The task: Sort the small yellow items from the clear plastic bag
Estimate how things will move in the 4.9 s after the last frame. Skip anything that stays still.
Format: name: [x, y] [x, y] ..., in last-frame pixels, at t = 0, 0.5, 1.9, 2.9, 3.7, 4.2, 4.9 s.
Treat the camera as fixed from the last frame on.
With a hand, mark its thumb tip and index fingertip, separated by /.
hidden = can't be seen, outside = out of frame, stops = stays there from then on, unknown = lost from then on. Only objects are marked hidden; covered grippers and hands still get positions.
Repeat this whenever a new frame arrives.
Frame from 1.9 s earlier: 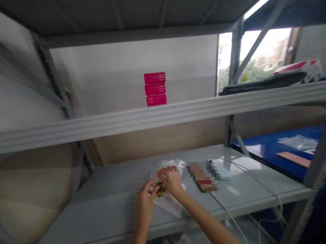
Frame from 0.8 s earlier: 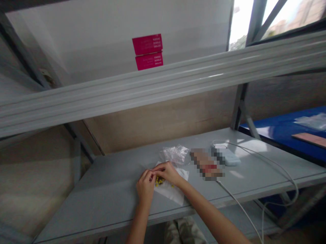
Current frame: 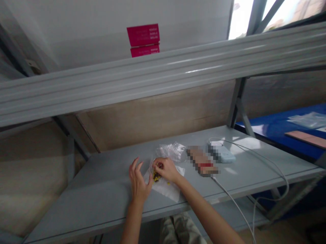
left hand: [150, 172]/[144, 163] [159, 177]/[151, 163] [154, 175]/[148, 167] [152, 174]/[146, 167] [160, 181]/[150, 168] [158, 178]/[149, 167] [158, 177]/[148, 167]
right hand: [155, 166]/[153, 168] [155, 169]/[155, 173] [149, 170]/[147, 170] [149, 168]/[147, 169] [169, 184]/[168, 184] [153, 174]/[149, 172] [168, 175]/[167, 175]

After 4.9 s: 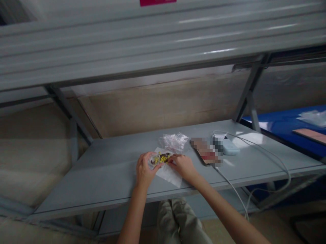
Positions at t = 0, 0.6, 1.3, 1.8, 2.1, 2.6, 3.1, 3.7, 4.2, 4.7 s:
small clear zip bag: [153, 162] [155, 161] [151, 163] [150, 160] [145, 160] [153, 162] [152, 162] [154, 166] [158, 168] [158, 167]
left hand: [161, 164]/[152, 153] [162, 164]/[154, 154] [161, 163]/[150, 154] [157, 161]/[147, 152] [154, 158]/[143, 152] [159, 160]/[153, 152] [157, 160]/[151, 149] [149, 156]/[150, 156] stops
right hand: [170, 163]/[170, 163] [164, 156]/[161, 155] [169, 159]/[168, 160] [161, 154]/[157, 153] [159, 171]/[157, 169] [162, 153]/[161, 154] [155, 164]/[156, 163] [160, 160]/[159, 160] [163, 157]/[161, 155] [163, 157]/[163, 160]

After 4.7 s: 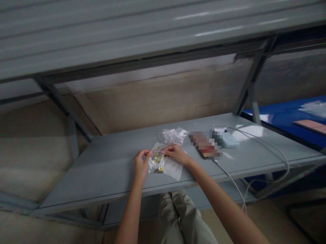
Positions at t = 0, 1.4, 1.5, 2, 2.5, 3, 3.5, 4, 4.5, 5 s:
small clear zip bag: [157, 162] [159, 166] [160, 166] [160, 167] [121, 152] [127, 159] stops
small clear zip bag: hidden hidden hidden hidden hidden [174, 137] [160, 151] [157, 154] stops
left hand: [150, 152]/[151, 152] [157, 156]/[158, 157] [157, 155]/[157, 157] [156, 156]/[157, 158] [127, 154]/[129, 150] [141, 152]/[144, 154] [156, 148]/[157, 148] [156, 149]/[156, 154] [159, 152]/[161, 154] [163, 154]/[156, 140]
right hand: [162, 152]/[162, 155] [159, 155]/[158, 157] [159, 155]/[158, 157] [160, 154]/[162, 159] [180, 139]/[178, 131] [178, 136]/[177, 137] [160, 150]/[155, 147] [159, 154]/[156, 151] [165, 147]/[163, 149] [163, 150]/[161, 152]

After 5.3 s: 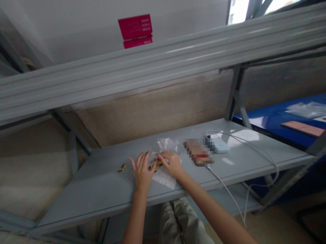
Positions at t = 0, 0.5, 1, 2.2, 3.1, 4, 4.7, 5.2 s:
small clear zip bag: [153, 163] [147, 165] [147, 165] [147, 165] [147, 164] [149, 163] [145, 165] [149, 164]
left hand: [155, 162]/[149, 152] [151, 162]/[143, 152] [153, 162]/[146, 153] [152, 162]/[145, 152] [151, 161]/[143, 152] [153, 162]/[146, 152] [149, 160]/[143, 152] [154, 162]/[149, 153]
right hand: [159, 156]/[156, 157] [162, 165]/[162, 165] [160, 165]/[160, 164] [168, 164]/[169, 163] [159, 158]/[159, 159] [152, 155]/[152, 156] [160, 164]/[160, 165] [153, 155]/[152, 156]

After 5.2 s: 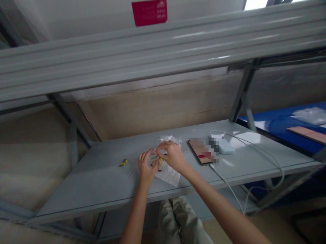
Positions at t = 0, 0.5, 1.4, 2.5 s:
right hand: [158, 151]/[157, 152] [162, 161]/[161, 161] [155, 150]/[154, 151] [162, 155]/[161, 155]

